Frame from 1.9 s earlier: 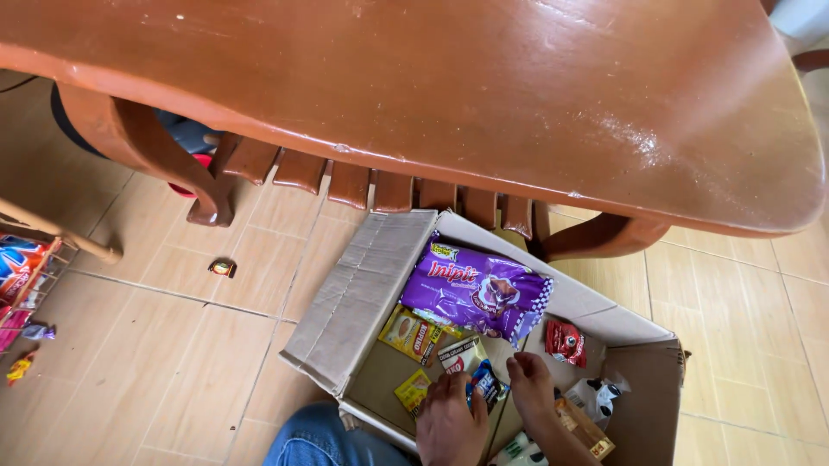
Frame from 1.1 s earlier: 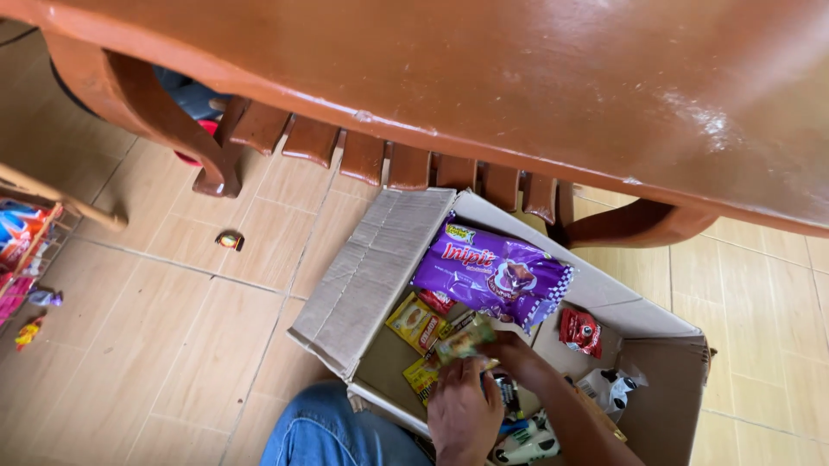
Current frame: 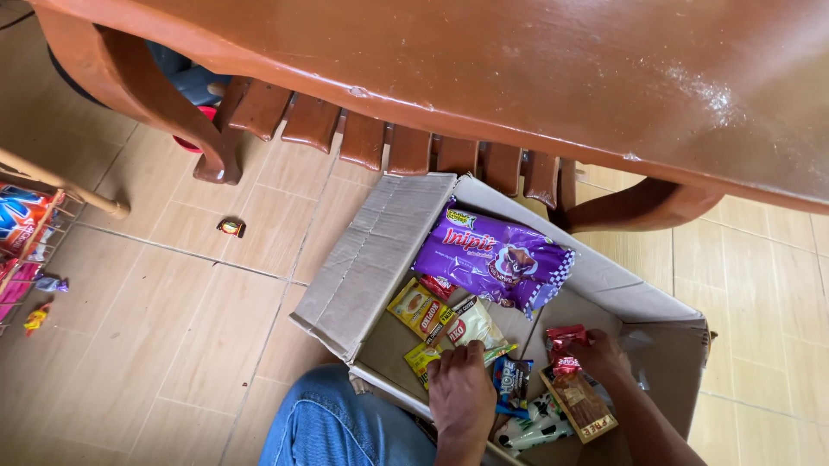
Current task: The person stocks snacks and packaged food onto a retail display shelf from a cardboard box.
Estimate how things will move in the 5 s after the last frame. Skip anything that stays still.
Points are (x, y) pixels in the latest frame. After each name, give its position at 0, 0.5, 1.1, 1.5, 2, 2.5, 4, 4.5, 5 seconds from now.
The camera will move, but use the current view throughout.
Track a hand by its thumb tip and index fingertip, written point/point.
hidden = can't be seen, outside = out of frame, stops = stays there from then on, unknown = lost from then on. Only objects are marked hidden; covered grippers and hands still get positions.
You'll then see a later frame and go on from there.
green seasoning sachet: (497, 352) (482, 347) (248, 325) outside outside hidden hidden hidden hidden
red Nescafe sachet: (565, 347) (556, 325) (408, 259) (76, 338) outside outside outside stops
blue and black Kopiko sachet: (512, 386) (512, 386) (512, 386) (512, 386) (512, 386) (512, 386) (512, 386) (512, 386) (483, 397)
left hand: (477, 367)/(477, 350) (465, 360)/(460, 345) (182, 388)/(166, 376) outside outside outside outside (329, 402)/(314, 369) (472, 410)/(465, 390)
right hand: (566, 346)/(582, 337) (570, 324)/(574, 322) (432, 245)/(430, 240) (88, 319)/(80, 303) outside outside outside/(10, 384) (422, 343)/(424, 324) (506, 372)/(515, 358)

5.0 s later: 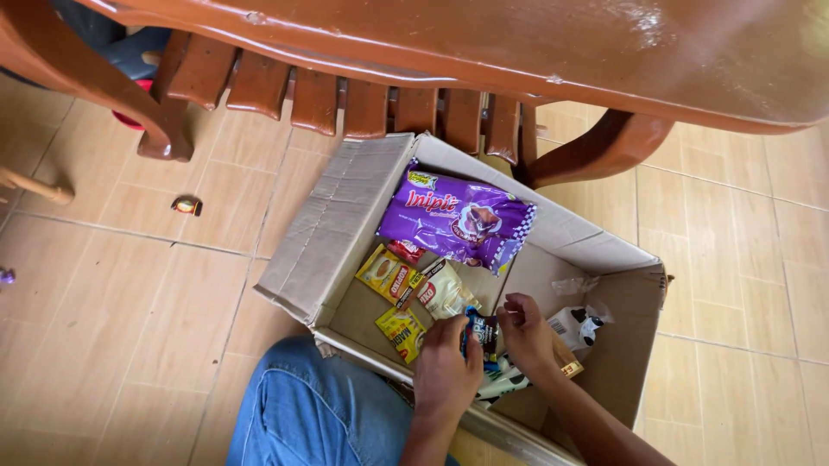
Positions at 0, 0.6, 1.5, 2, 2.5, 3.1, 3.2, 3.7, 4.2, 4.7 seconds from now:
blue and black Kopiko sachet: (481, 337) (478, 323) (461, 327) (478, 318) (341, 307) outside outside outside outside outside
red Nescafe sachet: (405, 251) (405, 251) (431, 272) (524, 306) (455, 227) (51, 235) outside outside outside outside
left hand: (473, 335)/(466, 318) (475, 329)/(448, 306) (455, 343)/(444, 321) (466, 329)/(458, 322) (340, 320)/(327, 305) outside outside outside outside outside
right hand: (501, 310)/(508, 298) (501, 327)/(496, 327) (442, 260)/(442, 253) (546, 294)/(537, 291) (488, 221)/(477, 212) (90, 199)/(83, 199) (2, 221)/outside outside outside outside

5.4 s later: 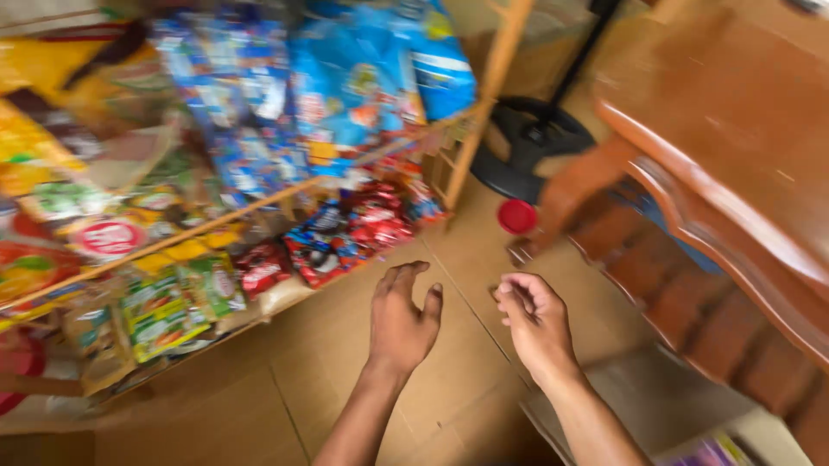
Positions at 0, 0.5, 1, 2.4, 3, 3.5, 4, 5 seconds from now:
cream sachet with red logo: outside outside outside outside outside outside (523, 351) (43, 335)
yellow Kopiko sachet: outside outside outside (637, 459) outside hidden hidden (275, 328)
left hand: (435, 287)/(424, 264) (636, 436)/(632, 403) outside outside outside outside (506, 369)/(505, 352) (46, 344)/(26, 330)
right hand: (503, 288)/(502, 281) (687, 448)/(683, 439) outside outside outside unknown

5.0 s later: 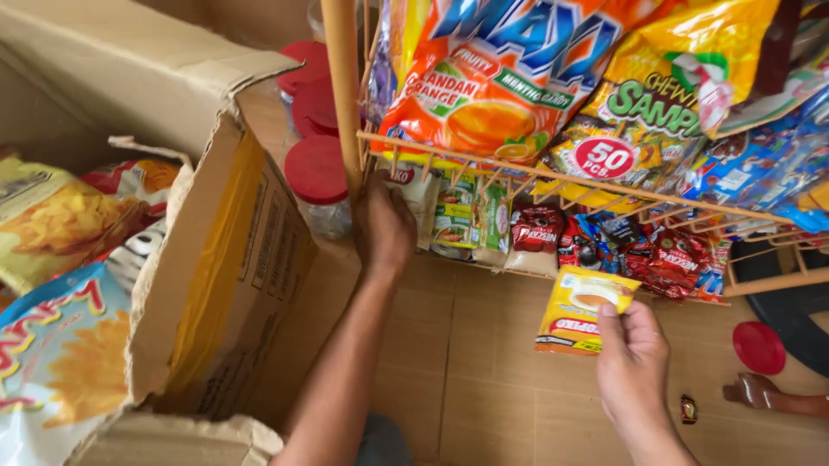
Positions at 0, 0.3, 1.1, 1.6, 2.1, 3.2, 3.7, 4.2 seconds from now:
cream sachet with red logo: (408, 188) (408, 205) (388, 191) (402, 174) stops
yellow Kopiko sachet: (584, 311) (532, 297) (461, 216) (441, 177) stops
left hand: (394, 193)/(388, 173) (395, 214)/(395, 188) (427, 220)/(421, 190) (469, 227)/(464, 197) (625, 324)/(621, 297) outside outside outside
right hand: (607, 307)/(600, 303) (551, 287)/(543, 286) (476, 200)/(481, 205) (483, 207)/(486, 199) (657, 372)/(650, 360) outside outside outside

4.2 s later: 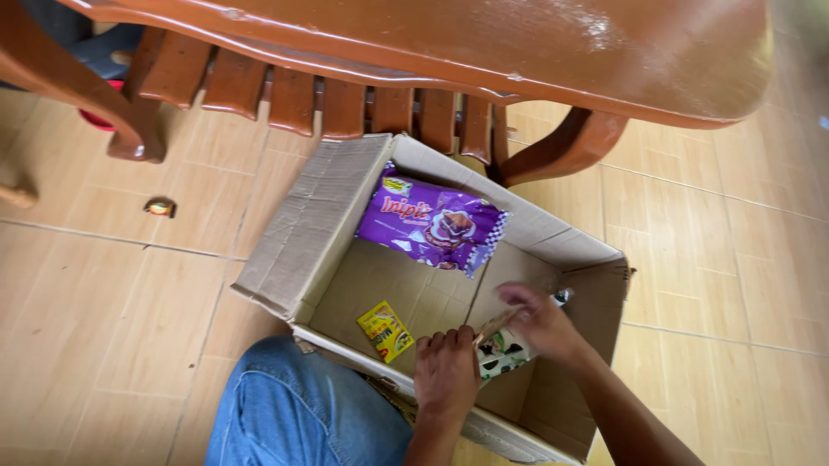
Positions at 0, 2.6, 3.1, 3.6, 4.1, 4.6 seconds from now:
brown and gold sachet: (495, 325) outside outside outside outside outside
purple Inipit snack bag: (431, 223) hidden outside outside outside outside
left hand: (473, 349)/(470, 342) outside outside outside outside outside

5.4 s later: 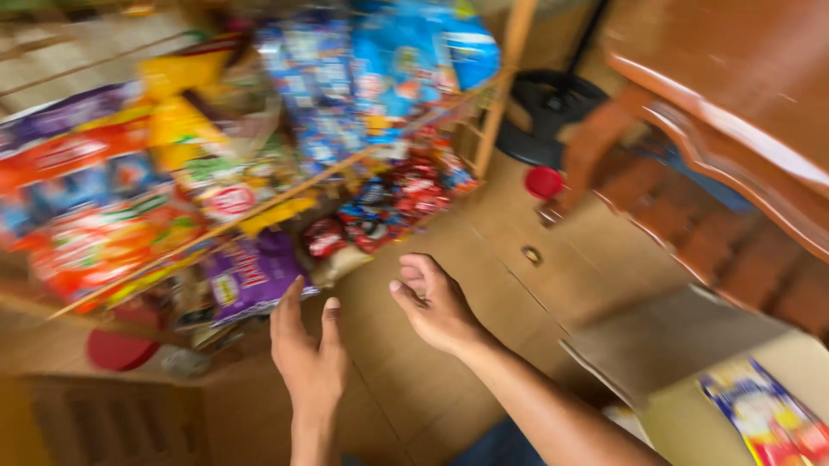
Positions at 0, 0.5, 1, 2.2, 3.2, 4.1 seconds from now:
blue and yellow mayonnaise sachet: (758, 401) (758, 401) (758, 401) outside outside (706, 394)
blue and yellow mayonnaise sachet: hidden (747, 382) (747, 382) (747, 382) outside hidden
left hand: (333, 303)/(301, 280) (597, 380)/(578, 337) outside outside outside (667, 405)/(658, 388)
right hand: (394, 286)/(404, 262) (619, 365)/(626, 344) outside/(776, 461) outside outside unknown

